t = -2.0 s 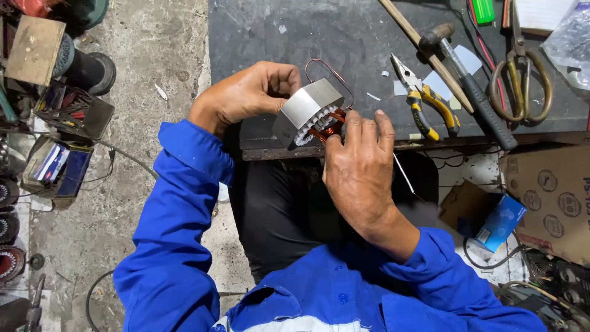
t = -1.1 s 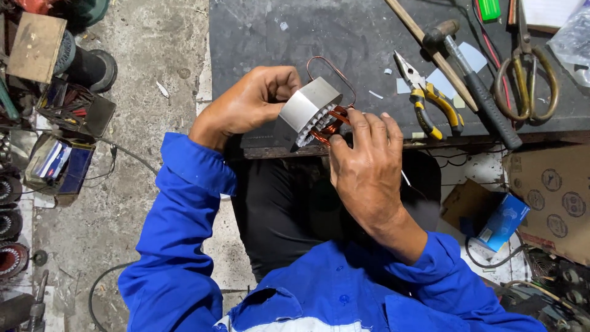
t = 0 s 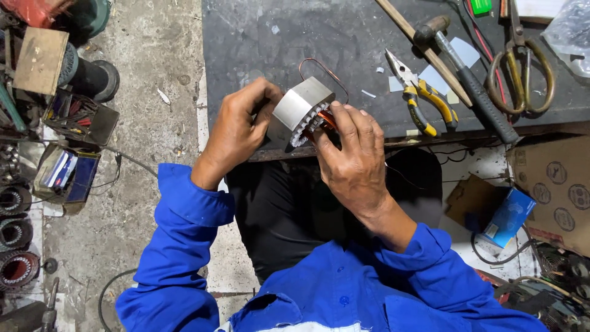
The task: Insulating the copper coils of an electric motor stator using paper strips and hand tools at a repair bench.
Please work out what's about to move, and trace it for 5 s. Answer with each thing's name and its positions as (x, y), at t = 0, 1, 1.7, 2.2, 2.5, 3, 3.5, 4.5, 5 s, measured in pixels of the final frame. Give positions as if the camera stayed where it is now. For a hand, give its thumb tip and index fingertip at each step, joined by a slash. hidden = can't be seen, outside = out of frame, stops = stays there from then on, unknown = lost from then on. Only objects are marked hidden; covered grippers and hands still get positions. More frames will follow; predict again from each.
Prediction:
left hand: (272, 103)/(279, 104) (268, 114)/(279, 120) (273, 112)/(276, 117) (274, 109)/(279, 113) stops

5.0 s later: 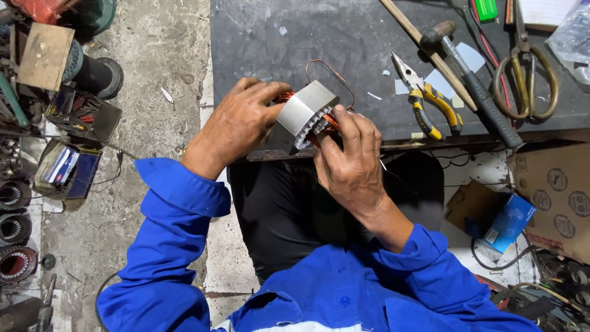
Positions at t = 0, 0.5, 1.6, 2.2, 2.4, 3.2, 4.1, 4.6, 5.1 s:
left hand: (279, 112)/(287, 114) (280, 109)/(289, 111) (281, 111)/(290, 114) (278, 111)/(291, 109) (267, 116)/(296, 103) (270, 114)/(295, 104) (275, 116)/(294, 104) (273, 112)/(292, 110) (271, 113)/(291, 111)
right hand: (320, 139)/(326, 140) (322, 139)/(328, 140) (323, 141)/(325, 139) (325, 140)/(320, 131) (323, 142)/(328, 137) (322, 142)/(327, 135) (324, 141)/(328, 137) (320, 140)/(320, 126) (324, 140)/(326, 136)

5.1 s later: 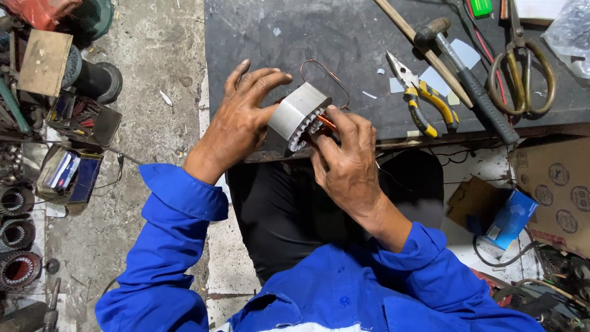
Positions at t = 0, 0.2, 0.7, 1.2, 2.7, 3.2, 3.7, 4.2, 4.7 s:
left hand: (265, 115)/(285, 112) (262, 119)/(286, 110) (274, 110)/(285, 105) (270, 112)/(285, 107) (270, 106)/(288, 106) (269, 114)/(283, 113) (266, 112)/(280, 111) (273, 110)/(284, 107) (277, 107)/(281, 114)

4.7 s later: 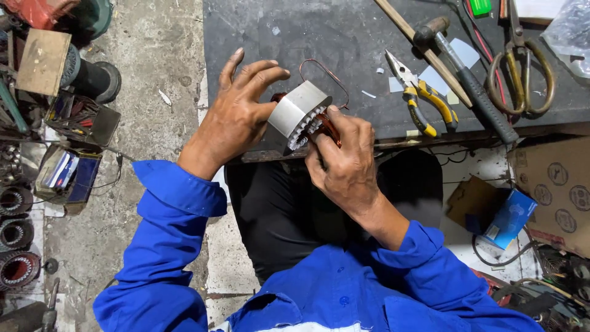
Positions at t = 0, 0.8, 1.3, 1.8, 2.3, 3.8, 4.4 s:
steel motor stator with copper coils: (300, 113) (301, 111) (302, 110) (301, 110) (304, 107) (323, 90) (323, 89)
left hand: (276, 106)/(280, 113) (276, 111)/(278, 113) (265, 112)/(281, 119) (274, 112)/(279, 115) (282, 141)/(282, 124) (310, 126)/(313, 85) (307, 125)/(310, 80)
right hand: (312, 140)/(320, 136) (313, 137)/(322, 139) (312, 138)/(318, 133) (313, 138)/(318, 135) (316, 139)/(318, 133) (332, 135)/(323, 128) (323, 142)/(317, 132)

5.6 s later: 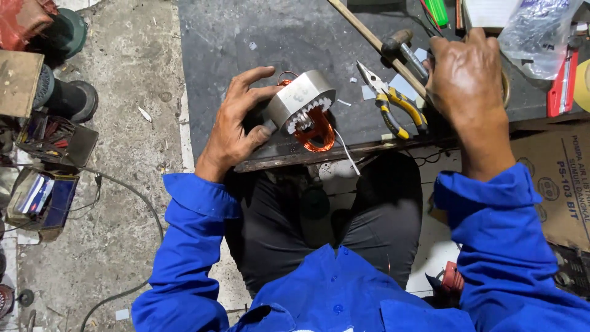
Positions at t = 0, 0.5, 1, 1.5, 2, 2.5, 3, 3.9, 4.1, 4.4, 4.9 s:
large translucent insulation paper sheet: (409, 76) (405, 78) (459, 42) (448, 59) (406, 79) (418, 73) (420, 77) (448, 78) (478, 82) (462, 106) (444, 120)
small translucent insulation paper strip: (372, 91) (372, 91) (372, 91) (372, 91) hidden hidden hidden (411, 94) (411, 102) (411, 123) (415, 141)
left hand: (269, 132)/(283, 89) (266, 129)/(279, 89) (235, 123)/(238, 71) (321, 154)/(318, 146) (382, 111)/(375, 97) (382, 101)/(374, 103) (374, 103)/(369, 105) (394, 104)/(398, 95) (406, 118)/(411, 98) (408, 132)/(412, 111) (415, 141)/(413, 131)
right hand: (436, 57)/(437, 59) (428, 63)/(431, 34) (498, 53)/(500, 49) (467, 81)/(474, 78) (410, 94)/(413, 95) (415, 94)/(419, 93) (416, 97)/(422, 95) (443, 95)/(464, 88) (459, 101)/(472, 97) (439, 126)/(454, 124) (415, 139)/(425, 135)

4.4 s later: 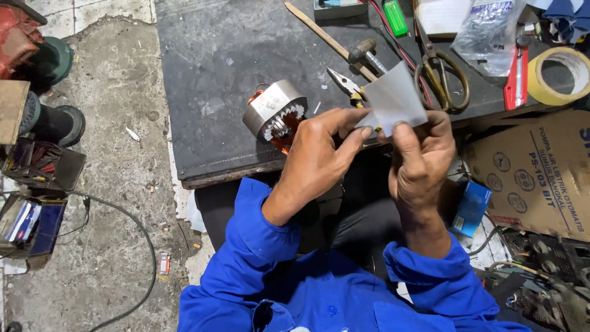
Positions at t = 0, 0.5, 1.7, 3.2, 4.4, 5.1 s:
large translucent insulation paper sheet: (395, 99) (376, 112) (386, 104) (372, 113) (356, 113) (399, 131)
small translucent insulation paper strip: (371, 121) (375, 138) (381, 124) (362, 132) (355, 131) (347, 133)
left hand: (368, 129)/(370, 110) (374, 137)/(374, 128) (357, 135)/(370, 121) (356, 133)/(351, 117) (347, 130)/(347, 130) (336, 133)/(338, 123)
right hand: (399, 123)/(413, 120) (379, 136)/(389, 132) (391, 133)/(408, 109) (390, 136)/(384, 121) (369, 137)/(369, 120) (420, 153)/(409, 130)

